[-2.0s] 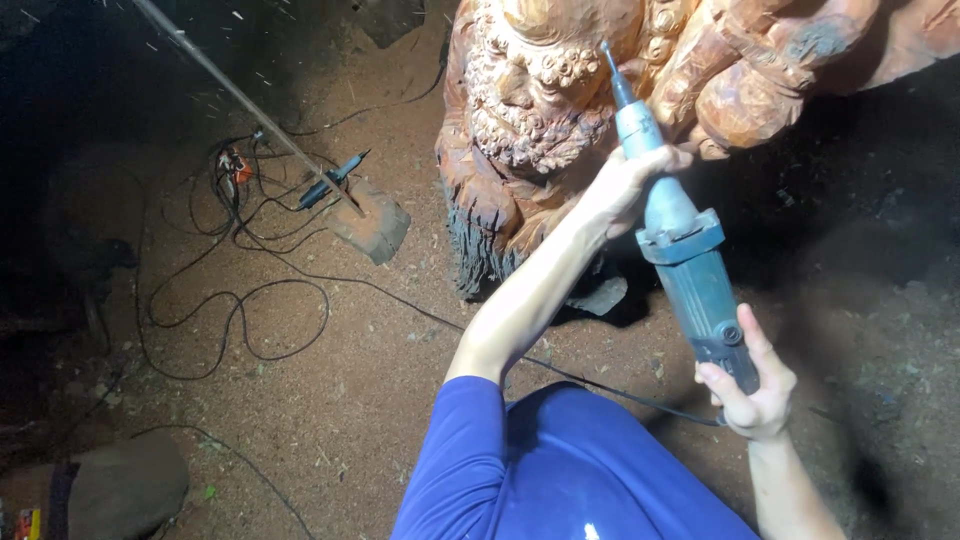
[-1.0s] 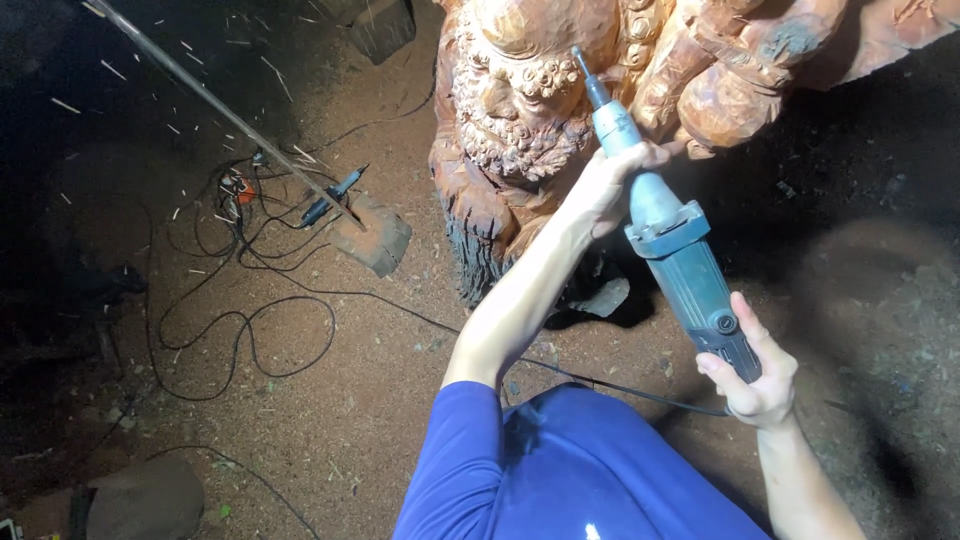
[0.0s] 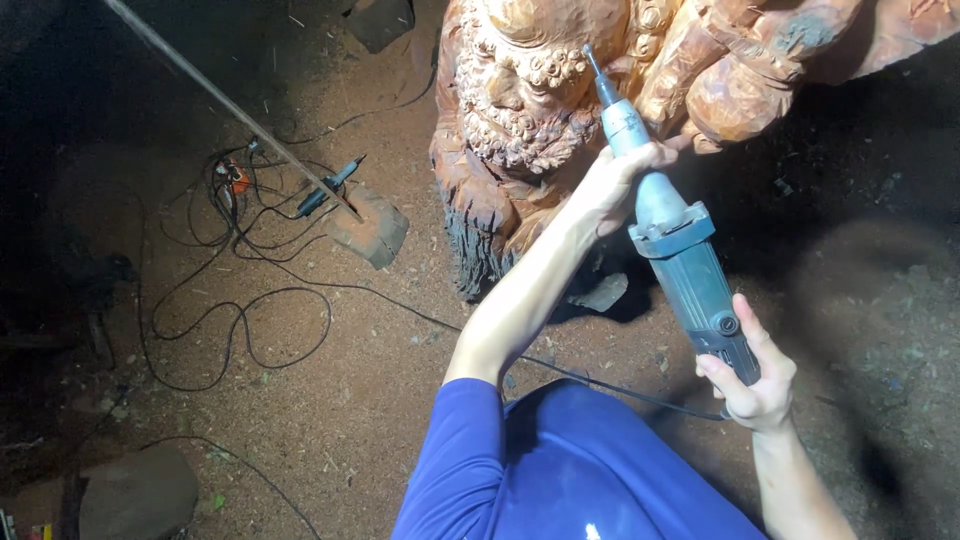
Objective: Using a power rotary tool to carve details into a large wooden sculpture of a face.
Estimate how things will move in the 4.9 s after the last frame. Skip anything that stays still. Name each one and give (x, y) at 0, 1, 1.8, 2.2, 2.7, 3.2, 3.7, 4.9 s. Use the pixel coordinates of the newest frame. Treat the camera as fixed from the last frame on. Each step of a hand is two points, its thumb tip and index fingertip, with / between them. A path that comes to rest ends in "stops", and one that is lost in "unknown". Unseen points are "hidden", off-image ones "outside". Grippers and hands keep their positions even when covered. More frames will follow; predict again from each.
large teal and silver rotary grinder: (672, 234) (673, 286) (674, 227) stops
left hand: (670, 157)/(681, 144) (693, 220)/(704, 216) (679, 153)/(690, 132) (678, 154)/(678, 135) (678, 159)/(680, 136) (679, 159)/(670, 138) (679, 154)/(683, 144) (680, 162)/(677, 144)
right hand: (708, 358)/(742, 299) (697, 411)/(735, 348) (711, 359)/(746, 298) stops

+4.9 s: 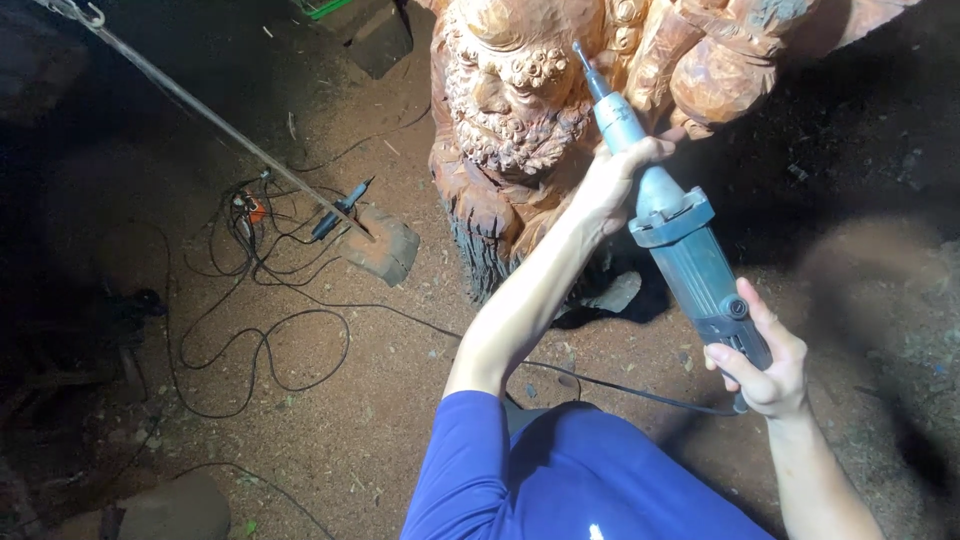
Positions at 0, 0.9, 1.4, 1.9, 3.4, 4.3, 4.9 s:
left hand: (668, 150)/(665, 134) (668, 152)/(662, 134) (668, 156)/(667, 139) (669, 161)/(664, 140) (667, 167)/(657, 147) (669, 162)/(656, 140) (666, 165)/(666, 161)
right hand: (718, 349)/(744, 282) (712, 348)/(741, 283) (707, 350)/(736, 286) (706, 353)/(737, 289) (699, 357)/(730, 291) (694, 356)/(726, 292) (690, 356)/(719, 293)

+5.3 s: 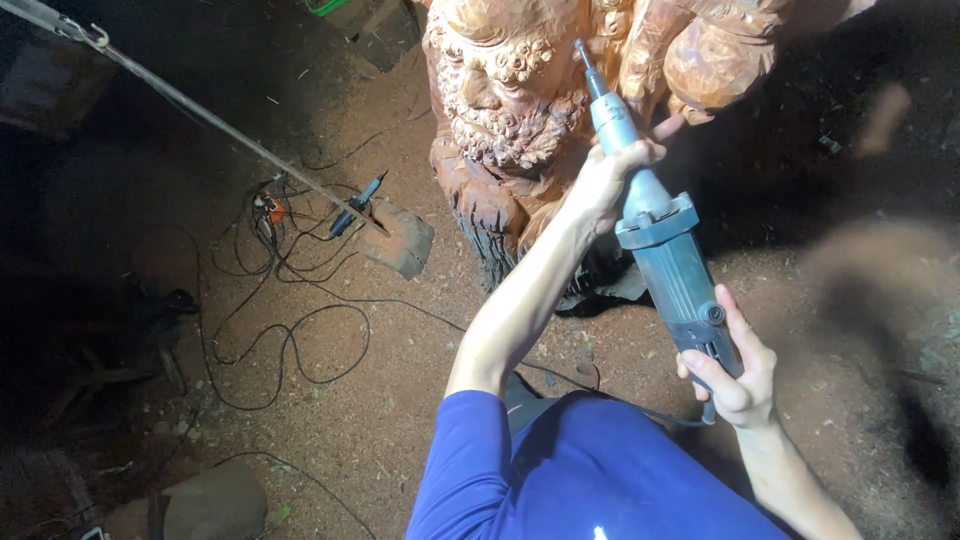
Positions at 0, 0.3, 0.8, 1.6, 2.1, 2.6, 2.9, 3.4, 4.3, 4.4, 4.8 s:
large teal and silver rotary grinder: (657, 225) (657, 228) (659, 228) (660, 203) (659, 204) (663, 201) (662, 193) (656, 198) (645, 196) stops
left hand: (662, 152)/(662, 147) (657, 155)/(649, 153) (657, 157)/(651, 156) (647, 131)/(649, 117) (644, 132)/(635, 114) (644, 123)/(635, 104) (636, 118)/(645, 93) (627, 128)/(619, 126) (618, 123)/(613, 113) (616, 120)/(619, 105) (613, 129)/(605, 126)
right hand: (687, 352)/(718, 286) (693, 351)/(721, 287) (694, 352)/(723, 288) (721, 336)/(747, 267) (722, 337)/(747, 264) (727, 335)/(756, 261) (738, 331)/(762, 258) (736, 331)/(759, 260) (722, 327)/(745, 259) stops

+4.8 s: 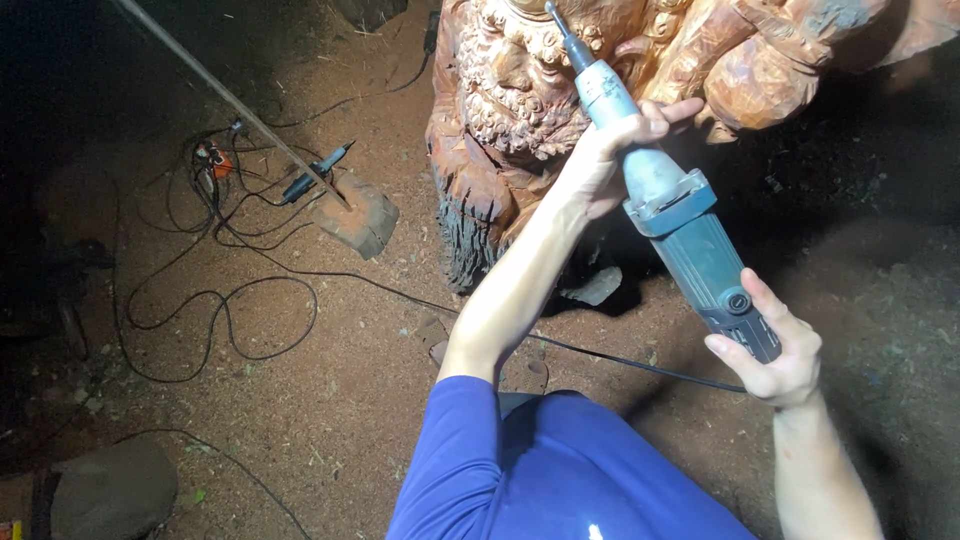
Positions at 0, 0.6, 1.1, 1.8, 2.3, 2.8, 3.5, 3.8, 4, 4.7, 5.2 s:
large teal and silver rotary grinder: (672, 206) (666, 212) (674, 214) (680, 213) (677, 217) (677, 218) (678, 237) (677, 227) (668, 202) (656, 181) (658, 179)
left hand: (662, 131)/(651, 126) (660, 141)/(638, 139) (670, 142)/(681, 123) (684, 138)/(671, 115) (682, 144)/(677, 115) (683, 144)/(674, 115) (721, 155)/(718, 143) (729, 149)/(710, 141) (704, 124)/(696, 118) (683, 103)/(691, 97) (690, 99)/(693, 89)
right hand: (717, 341)/(751, 279) (711, 344)/(743, 282) (717, 348)/(748, 286) (716, 348)/(751, 281) (715, 352)/(749, 285) (710, 352)/(747, 286) (675, 361)/(726, 309) (665, 360)/(723, 304) (662, 344)/(719, 286) (636, 326)/(699, 271) (643, 326)/(703, 269)

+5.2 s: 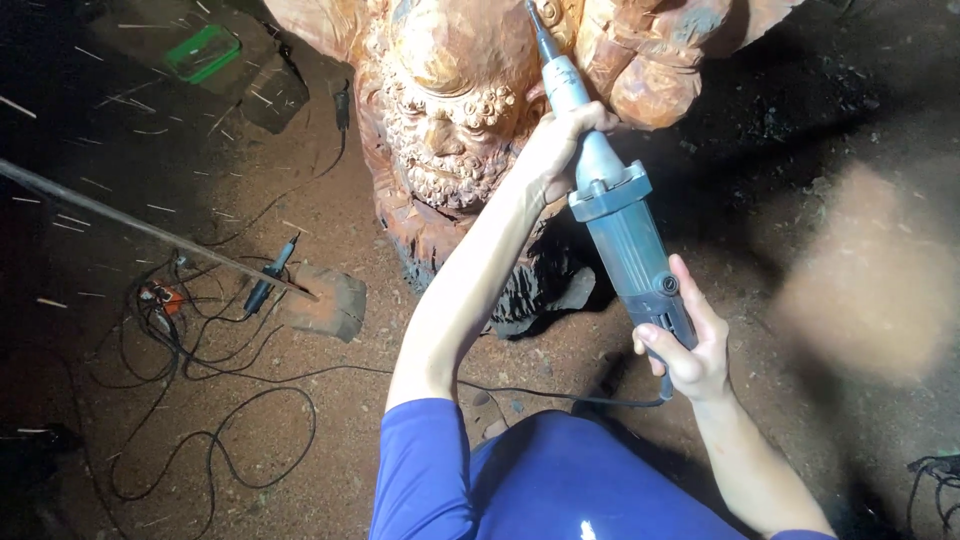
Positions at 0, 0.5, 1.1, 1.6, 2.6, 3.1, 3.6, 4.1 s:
large teal and silver rotary grinder: (609, 195) (609, 193) (608, 191) (610, 200) (610, 206) (609, 205) (613, 214) (607, 204)
left hand: (610, 122)/(608, 112) (619, 115)/(610, 107) (621, 112)/(613, 102) (623, 125)/(612, 116) (624, 133)/(616, 123) (623, 132)/(618, 124) (625, 142)/(624, 132) (619, 132)/(616, 122)
right hand: (646, 327)/(677, 259) (638, 331)/(672, 258) (635, 332)/(670, 256) (638, 336)/(672, 262) (636, 340)/(671, 267) (636, 339)/(671, 266) (636, 347)/(672, 274) (638, 338)/(671, 264)

